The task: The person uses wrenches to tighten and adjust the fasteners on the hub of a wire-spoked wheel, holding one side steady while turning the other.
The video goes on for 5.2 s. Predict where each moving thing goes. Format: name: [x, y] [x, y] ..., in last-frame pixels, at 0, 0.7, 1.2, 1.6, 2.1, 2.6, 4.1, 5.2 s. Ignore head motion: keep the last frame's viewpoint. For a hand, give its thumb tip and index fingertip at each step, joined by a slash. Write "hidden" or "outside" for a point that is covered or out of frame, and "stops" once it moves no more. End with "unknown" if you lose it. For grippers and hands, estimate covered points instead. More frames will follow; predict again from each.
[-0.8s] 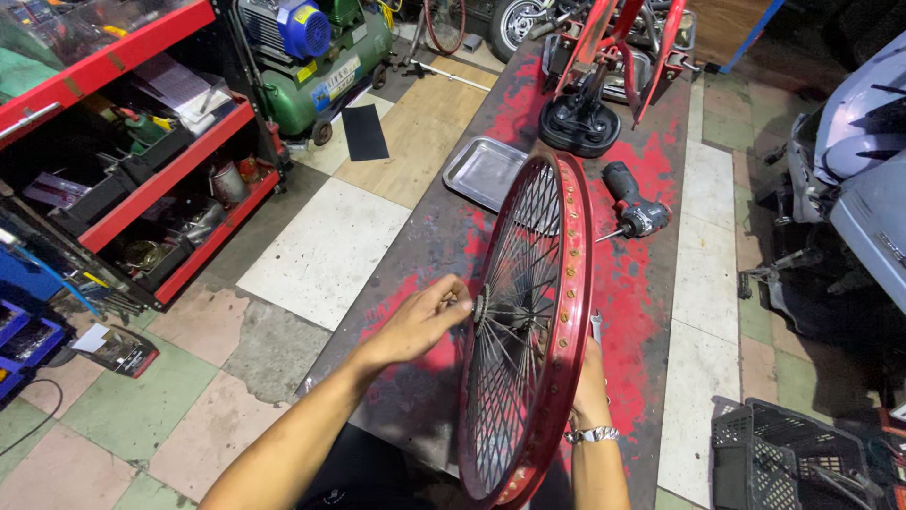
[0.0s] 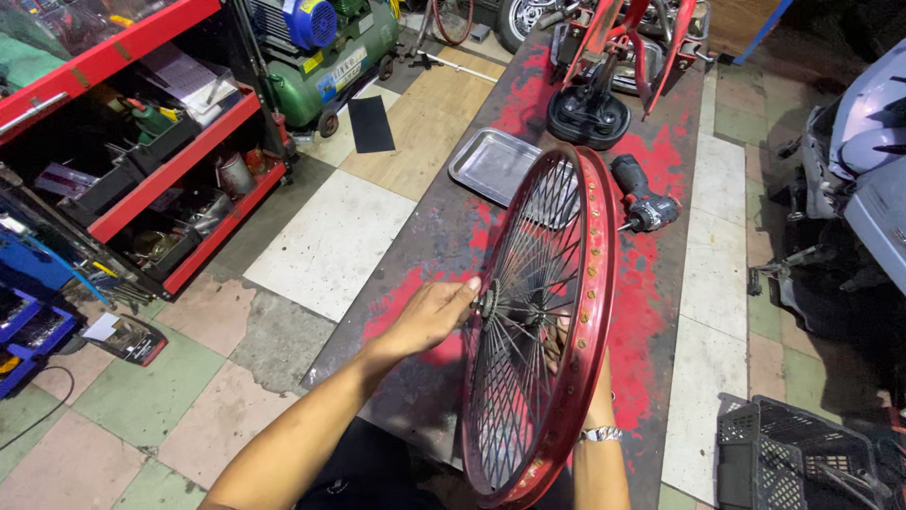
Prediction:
right hand: [579, 338]/[567, 330] [585, 346]/[566, 336] [581, 350]/[567, 332] [582, 350]/[574, 332] [581, 340]/[564, 330] [583, 342]/[566, 331] [575, 346]/[563, 346] [580, 356]/[567, 349]

